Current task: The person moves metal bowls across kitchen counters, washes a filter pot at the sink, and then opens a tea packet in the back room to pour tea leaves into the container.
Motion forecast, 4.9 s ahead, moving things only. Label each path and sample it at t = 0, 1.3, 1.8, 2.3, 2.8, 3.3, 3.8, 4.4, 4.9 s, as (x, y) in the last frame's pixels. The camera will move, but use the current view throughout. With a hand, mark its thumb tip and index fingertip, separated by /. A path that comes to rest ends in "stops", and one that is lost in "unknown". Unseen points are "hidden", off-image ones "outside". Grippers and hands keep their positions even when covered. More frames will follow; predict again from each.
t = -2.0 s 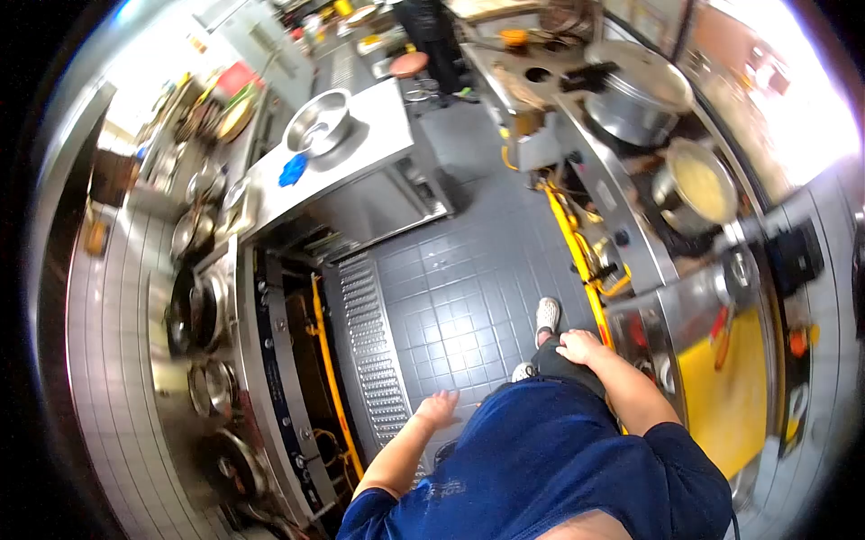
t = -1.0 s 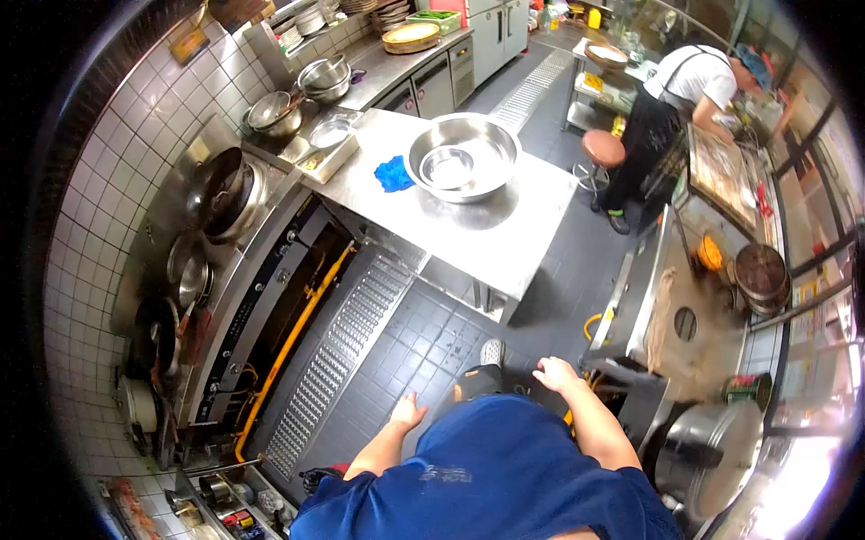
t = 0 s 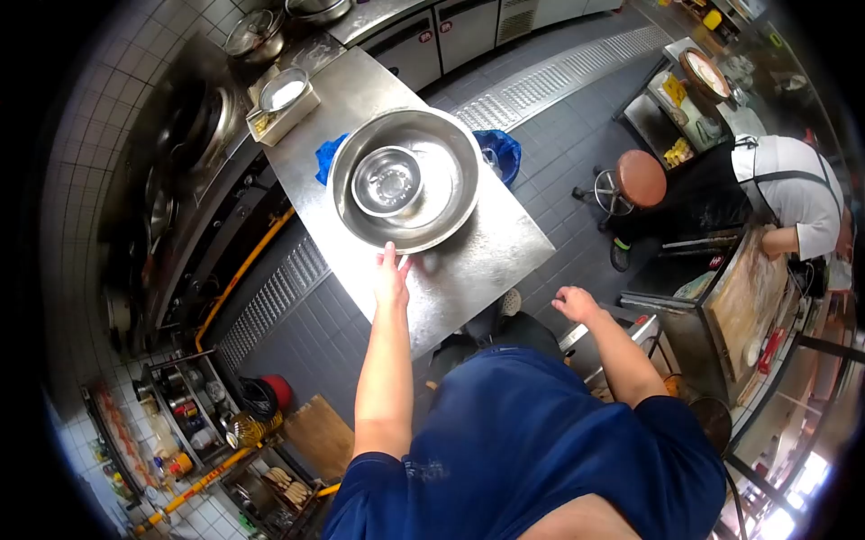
large steel basin: (406, 180) (596, 101) (560, 72) (506, 37) outside outside outside outside outside
small steel bowl: (387, 181) (599, 105) (567, 82) (514, 19) outside (408, 1) outside stops
medium steel mixing bowl: (314, 4) (314, 4) (314, 4) (314, 4) (314, 4) (314, 4) (314, 4) outside outside
left hand: (389, 245)/(391, 244) (596, 112)/(573, 89) (553, 79)/(525, 66) (505, 15)/(498, 16) outside/(445, 1) (418, 8)/(411, 14) outside/(349, 9) outside outside
right hand: (555, 303)/(560, 299) (654, 116)/(650, 118) (620, 66)/(618, 71) (557, 16)/(557, 21) outside outside outside outside outside

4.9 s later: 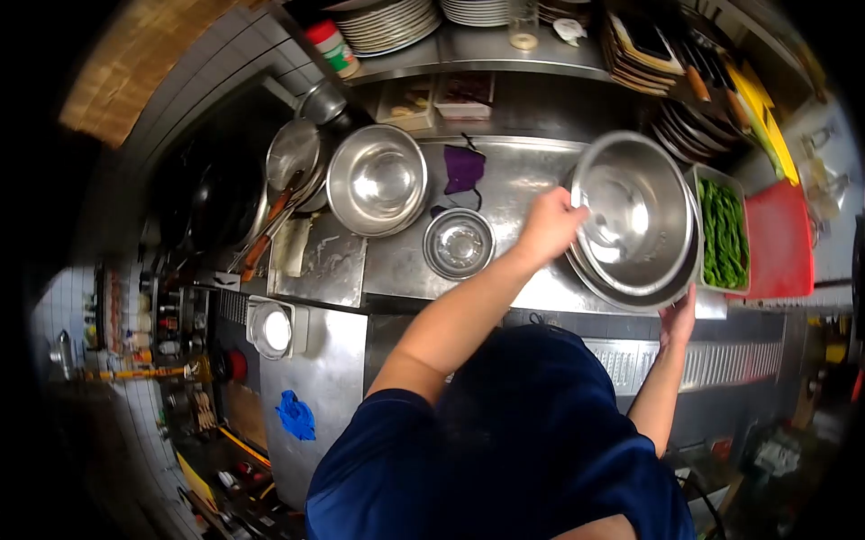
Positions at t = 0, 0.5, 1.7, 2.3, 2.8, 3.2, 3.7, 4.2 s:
large steel basin: (635, 246) (628, 226) (627, 224) (627, 226) (628, 227) (630, 228) (627, 230) (624, 236)
small steel bowl: (458, 243) (458, 243) (458, 243) (458, 243) (458, 248) (370, 201) (396, 189) hidden
medium steel mixing bowl: (631, 212) (389, 157) hidden (636, 222) (632, 227) (636, 226) (632, 230) (624, 232)
wide-rimmed steel mixing bowl: (377, 180) hidden hidden (631, 228) (630, 234) (634, 233) (630, 237) (619, 236)
left hand: (585, 212)/(579, 214) (358, 211)/(349, 208) (379, 169)/(379, 171) (594, 192)/(581, 174) (442, 267)/(439, 264) (360, 230)/(358, 227) (375, 227)/(354, 229) (503, 269)/(502, 242)
right hand: (694, 285)/(679, 278) (693, 278)/(688, 281) (693, 263)/(713, 271) (702, 251)/(713, 253) (688, 256)/(699, 267) (689, 275)/(681, 278) (670, 299)/(666, 302) (634, 309)/(631, 309)

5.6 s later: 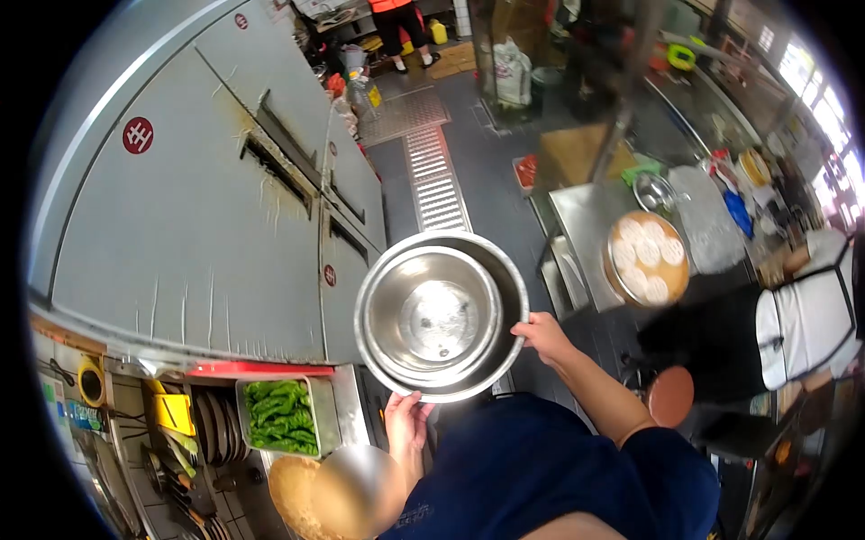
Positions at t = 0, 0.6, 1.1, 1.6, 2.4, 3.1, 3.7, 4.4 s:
large steel basin: (442, 316) (427, 110) (399, 51) (365, 46) (325, 45) (315, 63) (329, 40) hidden
medium steel mixing bowl: (431, 310) (431, 131) (399, 69) (365, 58) (321, 53) hidden hidden hidden
wide-rimmed steel mixing bowl: (432, 319) (432, 135) (400, 71) (366, 59) (323, 53) hidden hidden hidden
left hand: (416, 393)/(412, 385) (401, 166)/(403, 167) (390, 93)/(389, 94) (361, 73)/(359, 73) (328, 58)/(328, 59) (310, 70)/(307, 74) (348, 42)/(343, 46) (389, 12)/(384, 14)
right hand: (514, 330)/(509, 328) (488, 155)/(485, 155) (442, 66)/(445, 70) (434, 57)/(441, 61) (420, 37)/(422, 39) (420, 39)/(425, 42) (449, 15)/(454, 16) (480, 9)/(487, 9)

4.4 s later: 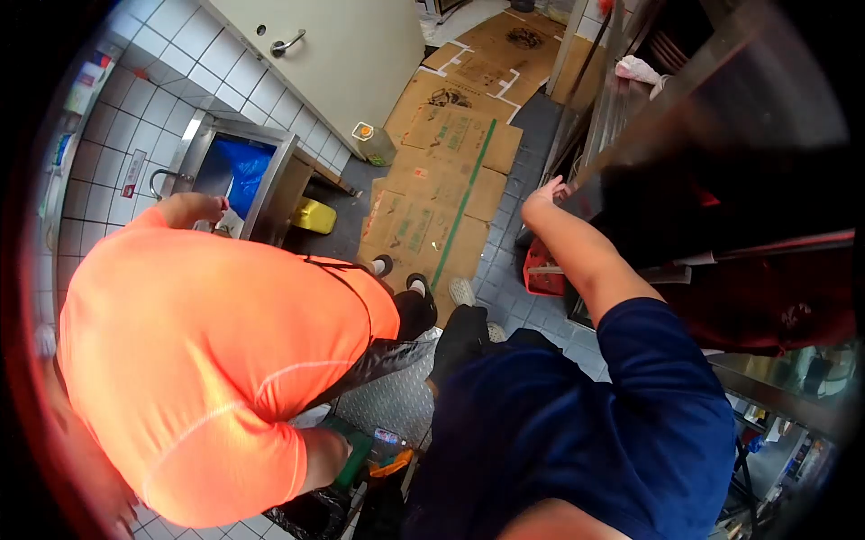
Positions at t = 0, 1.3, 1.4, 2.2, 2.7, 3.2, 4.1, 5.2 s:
left hand: (347, 422)/(345, 432) (399, 100)/(395, 109) (399, 88)/(395, 98) outside outside outside outside outside
right hand: (548, 220)/(558, 207) (511, 29)/(516, 32) (514, 16)/(519, 18) (519, 13)/(523, 19) outside outside outside outside

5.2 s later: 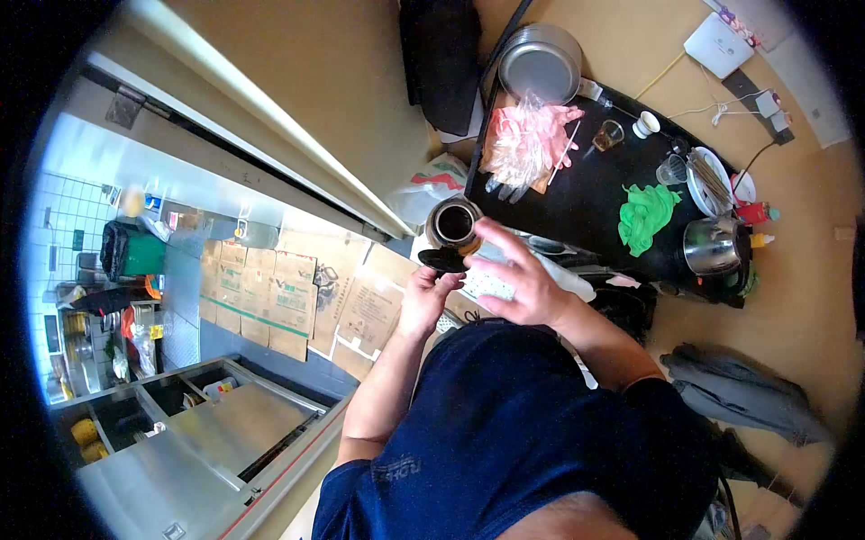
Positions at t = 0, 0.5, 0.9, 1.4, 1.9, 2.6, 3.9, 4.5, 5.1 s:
glass teapot with black lid: (454, 227) (425, 257) (427, 277) (344, 329) (255, 402) (175, 389) (99, 293) (94, 287) (92, 280)
small clear drinking glass: (608, 135) (608, 135) (610, 133) (473, 196) (261, 314) (162, 321) (99, 278) (90, 285) (91, 278)
cylindrical metal tea filter: (454, 223) (416, 256) (413, 283) (335, 334) (249, 405) (173, 392) (96, 294) (91, 288) (89, 280)
left hand: (457, 273)/(461, 267) (437, 300)/(437, 291) (449, 315)/(453, 312) (371, 347)/(373, 345) (270, 413)/(273, 411) (181, 391)/(182, 393) (99, 292)/(99, 292) (93, 287)/(94, 287) (90, 281)/(92, 281)
right hand: (481, 297)/(470, 259) (606, 152)/(639, 149) (596, 135)/(614, 128) (465, 214)/(464, 176) (265, 330)/(250, 302) (166, 328)/(157, 317) (99, 281)/(97, 276) (91, 287)/(88, 284) (85, 272)/(85, 273)

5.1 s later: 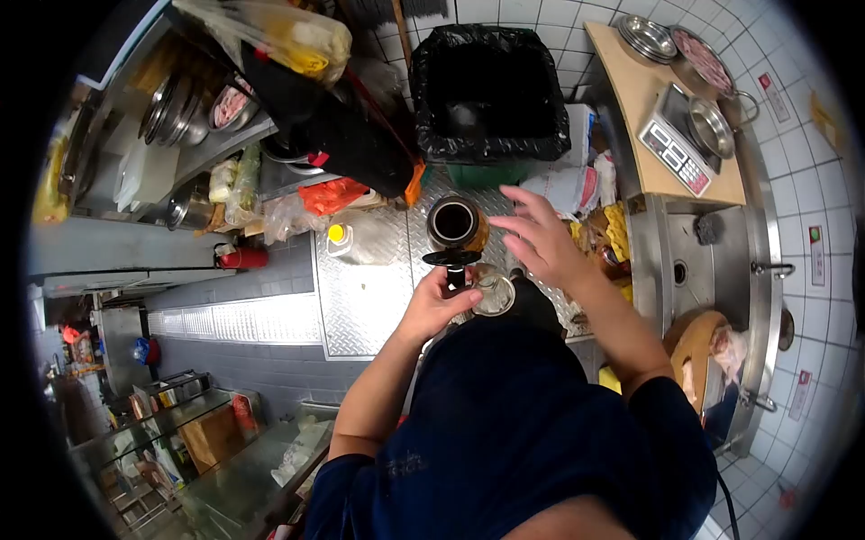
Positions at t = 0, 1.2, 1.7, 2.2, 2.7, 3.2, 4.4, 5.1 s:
glass teapot with black lid: (457, 227) (483, 85) (432, 77) (447, 58) (585, 82) (737, 160) (773, 230) (772, 222)
small clear drinking glass: (491, 292) (518, 119) (465, 112) (467, 89) (591, 109) (745, 226) hidden hidden
cylindrical metal tea filter: (453, 221) (484, 42) (483, 33) (515, 87) (657, 162) (742, 238) hidden (735, 250)
left hand: (478, 295)/(470, 275) (510, 118)/(499, 112) (455, 110)/(446, 106) (461, 84)/(454, 87) (572, 109)/(569, 108) (728, 158)/(723, 167) (762, 229)/(761, 227) (765, 221)/(757, 216)
right hand: (510, 243)/(499, 219) (502, 56)/(501, 48) (482, 39)/(490, 23) (513, 98)/(513, 78) (606, 148)/(603, 115) (740, 237)/(746, 234) (747, 247)/(743, 239) (735, 243)/(734, 259)

